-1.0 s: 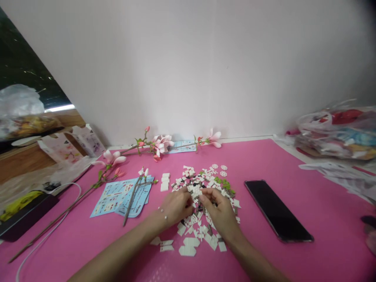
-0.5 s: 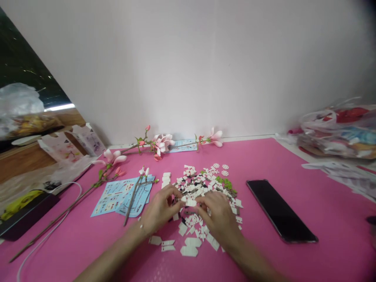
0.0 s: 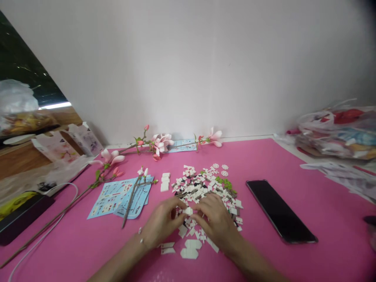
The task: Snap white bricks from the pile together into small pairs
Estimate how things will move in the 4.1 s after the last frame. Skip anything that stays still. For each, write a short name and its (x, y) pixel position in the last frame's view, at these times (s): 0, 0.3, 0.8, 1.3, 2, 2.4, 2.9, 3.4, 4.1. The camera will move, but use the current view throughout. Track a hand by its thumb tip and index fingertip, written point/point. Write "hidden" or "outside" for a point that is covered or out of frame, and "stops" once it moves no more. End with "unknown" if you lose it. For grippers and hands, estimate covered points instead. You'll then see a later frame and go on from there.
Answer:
white brick petal assembly: (188, 211) (187, 211) (186, 214) (187, 218) (187, 218) (187, 221) (186, 224) (186, 228) (186, 233)
left hand: (183, 212)/(186, 211) (184, 213)/(185, 212) (183, 216)/(183, 216) (186, 220)/(186, 220) (187, 222)/(185, 225) (186, 224)/(187, 226) (184, 225)/(185, 229) (187, 231)/(181, 238) (188, 235)/(180, 244)
right hand: (193, 212)/(194, 213) (191, 213)/(194, 214) (191, 217)/(188, 215) (188, 216)/(190, 218) (189, 218)/(191, 218) (189, 221)/(192, 223) (188, 225)/(193, 228) (188, 229)/(191, 236) (186, 232)/(198, 242)

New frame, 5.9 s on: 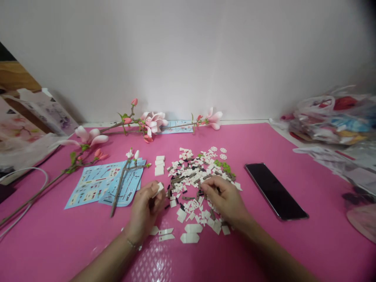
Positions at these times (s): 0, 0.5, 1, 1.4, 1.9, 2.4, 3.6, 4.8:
white brick petal assembly: (159, 187) (163, 190) (168, 192) (169, 194) (175, 199) (179, 204) (185, 213) (167, 209)
small white brick: hidden hidden hidden hidden (192, 200) (194, 201) (189, 211) hidden
left hand: (159, 184)/(156, 202) (161, 186)/(160, 203) (166, 189)/(165, 206) (168, 191)/(167, 207) (175, 196)/(171, 210) (180, 201)/(175, 215) (189, 211)/(180, 225) (174, 209)/(164, 220)
right hand: (205, 185)/(205, 192) (198, 204)/(194, 208) (196, 202)/(188, 201) (196, 200)/(195, 205) (196, 199)/(197, 204) (195, 204)/(194, 202) (190, 218)/(189, 219) (206, 193)/(206, 198)

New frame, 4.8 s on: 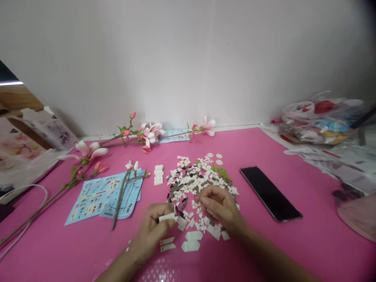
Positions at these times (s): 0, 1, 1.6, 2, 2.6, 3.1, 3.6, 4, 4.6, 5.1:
white brick petal assembly: (167, 217) (161, 205) (160, 205) (159, 203) (166, 204) (169, 205) (179, 214) (182, 219) (183, 223) (183, 223)
small white brick: hidden hidden hidden hidden hidden hidden (192, 209) (189, 218) (189, 221) (190, 222)
left hand: (173, 217)/(164, 228) (168, 204)/(169, 216) (167, 203)/(168, 215) (165, 201)/(167, 214) (167, 202)/(172, 215) (170, 203)/(173, 217) (181, 211)/(184, 225) (185, 215)/(182, 232) (190, 221)/(188, 237) (190, 220)/(186, 238)
right hand: (202, 198)/(203, 203) (210, 187)/(212, 194) (210, 185)/(212, 193) (209, 185)/(211, 193) (202, 202)/(197, 207) (198, 202)/(197, 208) (191, 210)/(194, 211) (189, 220)/(188, 218) (188, 224)/(187, 221) (190, 223)/(191, 222)

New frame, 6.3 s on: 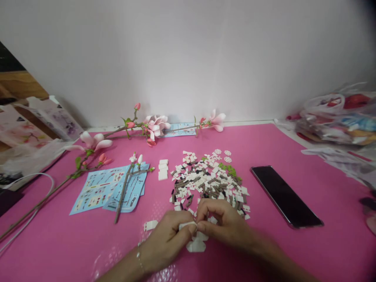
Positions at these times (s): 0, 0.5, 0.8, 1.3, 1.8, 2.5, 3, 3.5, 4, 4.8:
white brick petal assembly: (187, 226) (192, 216) (194, 220) (190, 215) (167, 191) (174, 190) (180, 195) (188, 206) (193, 212) (190, 216)
tiny white connector brick: hidden hidden hidden hidden hidden hidden hidden (199, 205) (198, 206) (194, 211)
left hand: (196, 222)/(191, 241) (196, 221)/(190, 226) (197, 222)/(188, 230) (193, 214)/(188, 218) (170, 189)/(167, 193) (175, 194)/(176, 187) (183, 200)/(184, 190) (191, 208)/(194, 203) (197, 216)/(196, 218) (195, 216)/(194, 229)
right hand: (197, 224)/(201, 228) (200, 214)/(204, 219) (198, 217)/(200, 221) (197, 219)/(197, 224) (222, 192)/(210, 186) (208, 196)/(202, 196) (202, 203)/(198, 203) (202, 202)/(197, 205) (201, 203)/(201, 213) (198, 209)/(200, 219)

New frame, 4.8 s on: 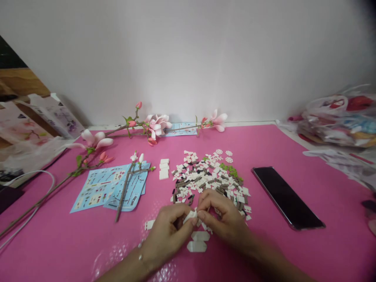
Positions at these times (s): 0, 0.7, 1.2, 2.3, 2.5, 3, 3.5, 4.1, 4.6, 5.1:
white brick petal assembly: (191, 216) (180, 210) (170, 191) (172, 192) (172, 191) (172, 192) (172, 191) (173, 192) (177, 195) (189, 213)
left hand: (196, 216)/(195, 229) (185, 208)/(182, 223) (173, 190)/(173, 203) (173, 192)/(173, 205) (173, 191)/(171, 206) (174, 192)/(171, 207) (174, 191)/(172, 205) (175, 192)/(171, 205) (180, 195)/(181, 202) (196, 214)/(195, 225)
right hand: (199, 210)/(201, 220) (220, 182)/(218, 189) (224, 193)/(227, 202) (219, 197)/(218, 205) (219, 202)/(220, 208) (207, 200)/(206, 201) (204, 200)/(197, 198) (191, 218)/(181, 200) (198, 203)/(191, 199) (201, 204)/(198, 203)

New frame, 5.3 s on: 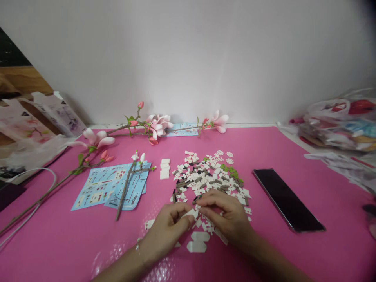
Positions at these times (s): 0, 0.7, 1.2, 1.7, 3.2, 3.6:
white brick petal assembly: (191, 213) (193, 213) (193, 216) (193, 216) (195, 214) (196, 228)
left hand: (196, 214)/(197, 224) (197, 215)/(195, 226) (200, 216)/(200, 226) (198, 214)/(198, 229) (192, 204)/(184, 223) (173, 188)/(180, 202)
right hand: (200, 206)/(197, 206) (201, 209)/(198, 211) (200, 211)/(199, 214) (200, 215)/(197, 216) (202, 213)/(199, 211) (203, 224)/(203, 224)

